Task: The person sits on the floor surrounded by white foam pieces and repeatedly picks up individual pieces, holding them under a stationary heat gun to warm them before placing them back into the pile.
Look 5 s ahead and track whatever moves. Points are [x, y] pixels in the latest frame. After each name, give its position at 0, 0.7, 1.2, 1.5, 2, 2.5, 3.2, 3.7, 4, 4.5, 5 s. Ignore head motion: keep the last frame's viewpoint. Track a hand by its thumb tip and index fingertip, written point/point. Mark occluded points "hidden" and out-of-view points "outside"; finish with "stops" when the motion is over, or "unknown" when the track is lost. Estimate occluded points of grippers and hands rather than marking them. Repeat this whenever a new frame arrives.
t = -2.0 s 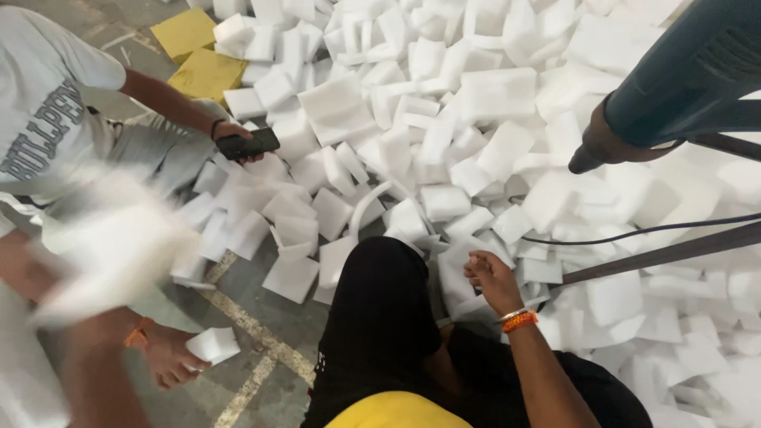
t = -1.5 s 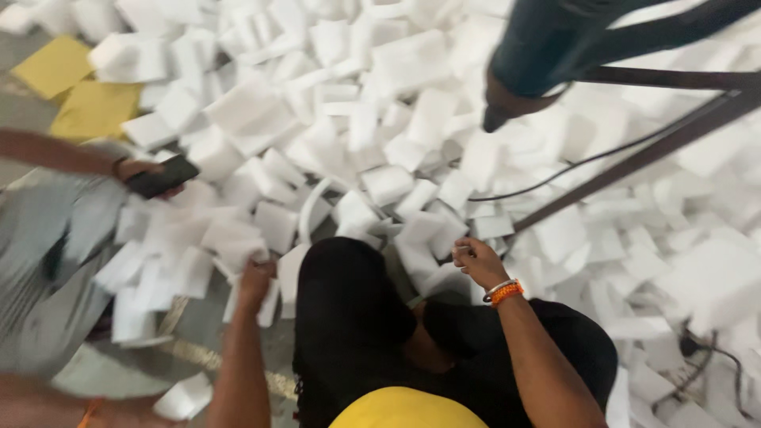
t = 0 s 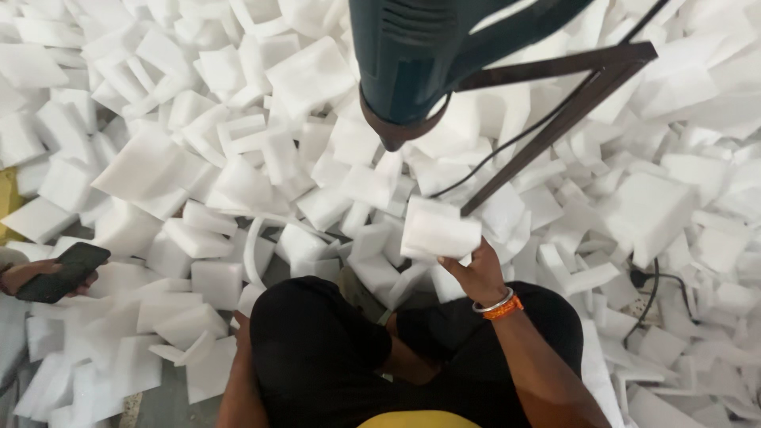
L-shaped white foam piece: [440, 231] [447, 251] [424, 266] [435, 263] [420, 268] [418, 271] [418, 261] [421, 183] [415, 174] [413, 248] [427, 280]
flat white foam square: hidden [193, 293] [374, 268] [383, 272] [380, 272] [378, 273] [381, 263] [378, 181] [375, 172] [377, 254] [389, 282]
left hand: [254, 296]/[227, 300] [211, 297]/[168, 292] [378, 287]/[359, 230] [379, 268]/[355, 240] [374, 263]/[374, 245] [388, 278]/[373, 241] [394, 261]/[368, 228] [361, 161]/[378, 152] [345, 147]/[361, 126] [366, 238]/[371, 220] [398, 334]/[367, 251]
right hand: [440, 258]/[446, 235] [449, 265]/[464, 230] [428, 277]/[450, 228] [436, 270]/[461, 228] [422, 273]/[450, 234] [423, 274]/[446, 233] [425, 260]/[448, 229] [433, 163]/[441, 133] [422, 154]/[445, 114] [412, 245]/[440, 206] [436, 262]/[433, 239]

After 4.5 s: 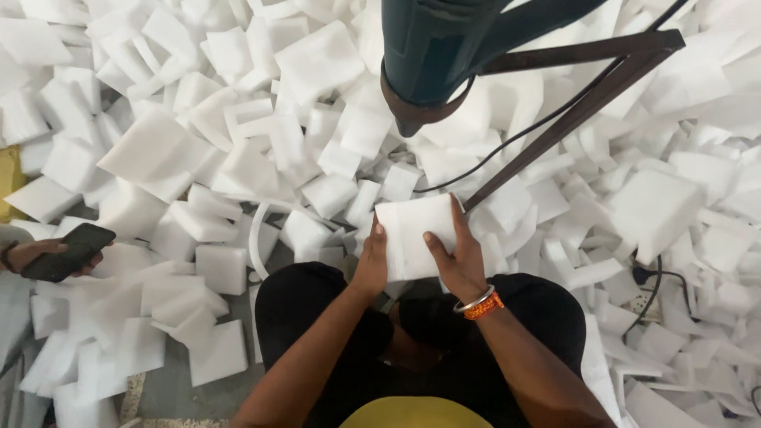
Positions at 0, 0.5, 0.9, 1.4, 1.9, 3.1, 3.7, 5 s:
L-shaped white foam piece: [426, 235] [438, 268] [440, 251] [433, 212] [432, 157] [442, 237] [433, 176] [439, 173]
flat white foam square: [389, 240] [400, 269] [393, 246] [388, 209] [392, 157] [399, 242] [398, 166] [384, 166]
left hand: [379, 224]/[383, 206] [409, 321]/[380, 237] [401, 244]/[375, 205] [385, 199]/[375, 178] [380, 124]/[370, 96] [416, 283]/[387, 212] [391, 156]/[388, 146] [376, 174]/[372, 159]
right hand: [425, 232]/[455, 194] [448, 250]/[445, 227] [450, 241]/[468, 207] [447, 196]/[458, 171] [462, 118]/[467, 85] [476, 220]/[464, 207] [452, 157]/[460, 133] [461, 141]/[485, 119]

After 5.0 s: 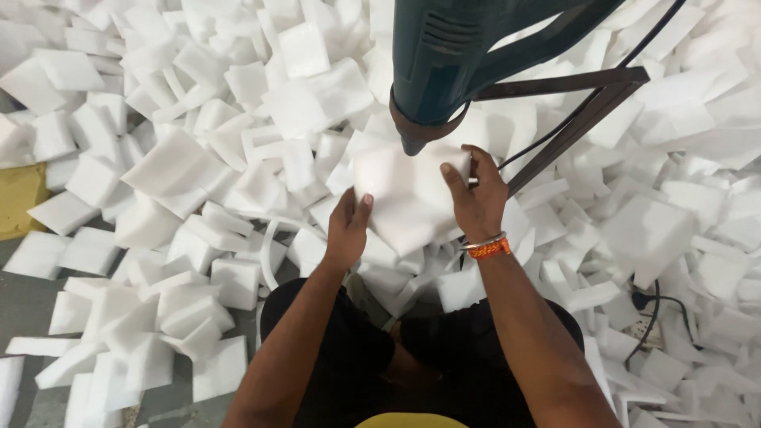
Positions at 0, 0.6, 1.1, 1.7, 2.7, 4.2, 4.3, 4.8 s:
L-shaped white foam piece: [426, 196] [398, 237] [133, 339] hidden hidden hidden hidden hidden
flat white foam square: [376, 190] [359, 231] [129, 375] hidden hidden hidden hidden hidden
left hand: [368, 198]/[366, 185] [356, 241]/[336, 222] [43, 392]/[60, 377] [151, 333]/[155, 320] [398, 279]/[413, 264] [372, 264]/[362, 239] [369, 258]/[363, 238] [388, 268]/[367, 230]
right hand: [443, 168]/[465, 149] [417, 215]/[426, 215] [370, 267]/[366, 259] [402, 267]/[400, 257] [441, 238]/[425, 246] [425, 266]/[433, 226] [427, 269]/[435, 228] [415, 261]/[434, 230]

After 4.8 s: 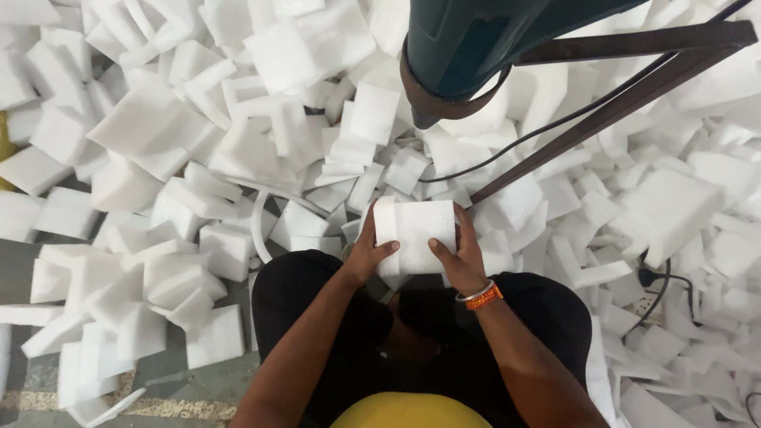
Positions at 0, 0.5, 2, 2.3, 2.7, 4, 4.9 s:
L-shaped white foam piece: [426, 237] [429, 233] [435, 230] [445, 250] [449, 250] [433, 142] [459, 170]
flat white foam square: [385, 237] [388, 231] [394, 236] [402, 254] [401, 251] [391, 132] [408, 178]
left hand: [399, 247]/[376, 200] [399, 233]/[378, 194] [389, 230]/[385, 204] [415, 309]/[386, 221] [408, 244]/[383, 201] [374, 101]/[372, 73] [433, 235]/[386, 138]
right hand: [430, 241]/[451, 205] [438, 230]/[454, 201] [447, 216]/[462, 187] [463, 226]/[465, 213] [468, 243]/[479, 205] [463, 102]/[473, 73] [490, 194]/[499, 164]

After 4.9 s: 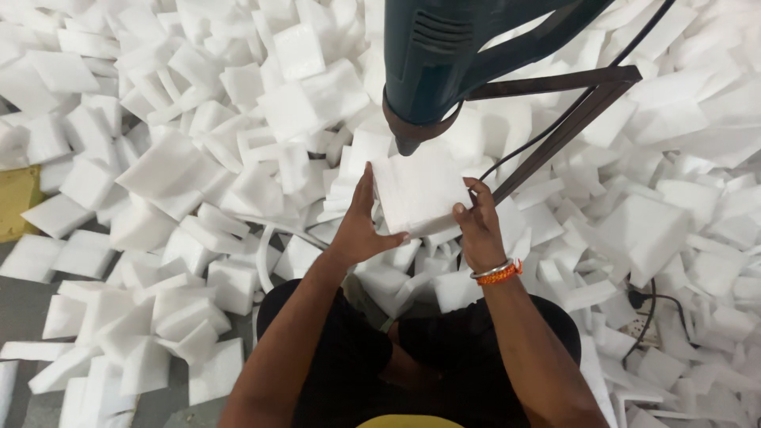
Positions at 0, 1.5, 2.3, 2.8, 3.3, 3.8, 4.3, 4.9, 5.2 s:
L-shaped white foam piece: [428, 190] [431, 250] [413, 204] [407, 221] [430, 171] [401, 212] [278, 287] hidden hidden
flat white foam square: [386, 199] [394, 236] [366, 189] [364, 210] [375, 153] [357, 207] [264, 319] hidden hidden
left hand: [409, 244]/[366, 165] [385, 249]/[382, 216] [374, 207]/[369, 180] [360, 213]/[351, 195] [372, 176]/[368, 160] [354, 230]/[345, 209] [236, 299]/[207, 292] outside [257, 250]/[245, 237]
right hand: [456, 210]/[463, 186] [437, 230]/[457, 207] [416, 178]/[434, 160] [420, 223]/[431, 212] [448, 169]/[460, 156] [417, 208]/[417, 195] [391, 267]/[382, 263] [392, 255]/[389, 255] [401, 268]/[400, 258]

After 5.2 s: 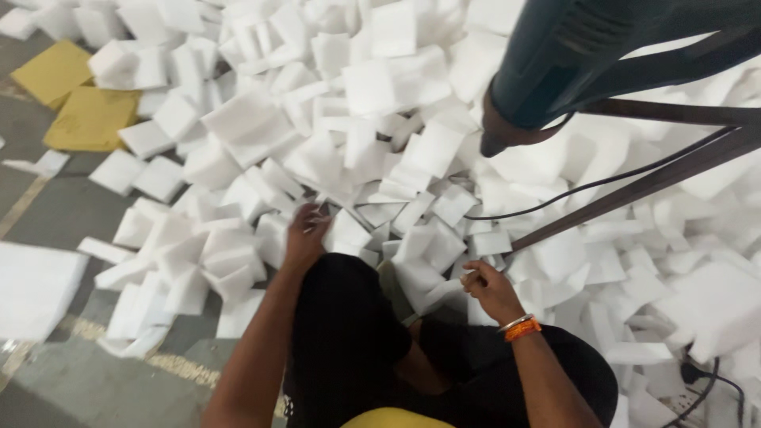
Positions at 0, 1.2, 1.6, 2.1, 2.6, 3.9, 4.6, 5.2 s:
L-shaped white foam piece: [345, 234] [478, 257] [479, 260] [476, 252] [480, 248] [514, 258] [480, 268] [471, 273]
flat white foam square: hidden hidden hidden [378, 242] [430, 243] [424, 242] [438, 262] [438, 258]
left hand: [326, 221]/[318, 205] [380, 237]/[363, 224] [359, 239]/[340, 218] [381, 236]/[367, 217] [428, 244]/[406, 222] [418, 239]/[396, 218] [438, 265]/[434, 240] [454, 268]/[437, 223]
right hand: [462, 278]/[462, 267] [472, 270]/[493, 262] [475, 269]/[495, 257] [473, 262]/[493, 249] [477, 264]/[512, 236] [537, 261]/[550, 245] [486, 271]/[513, 245] [488, 275]/[510, 247]

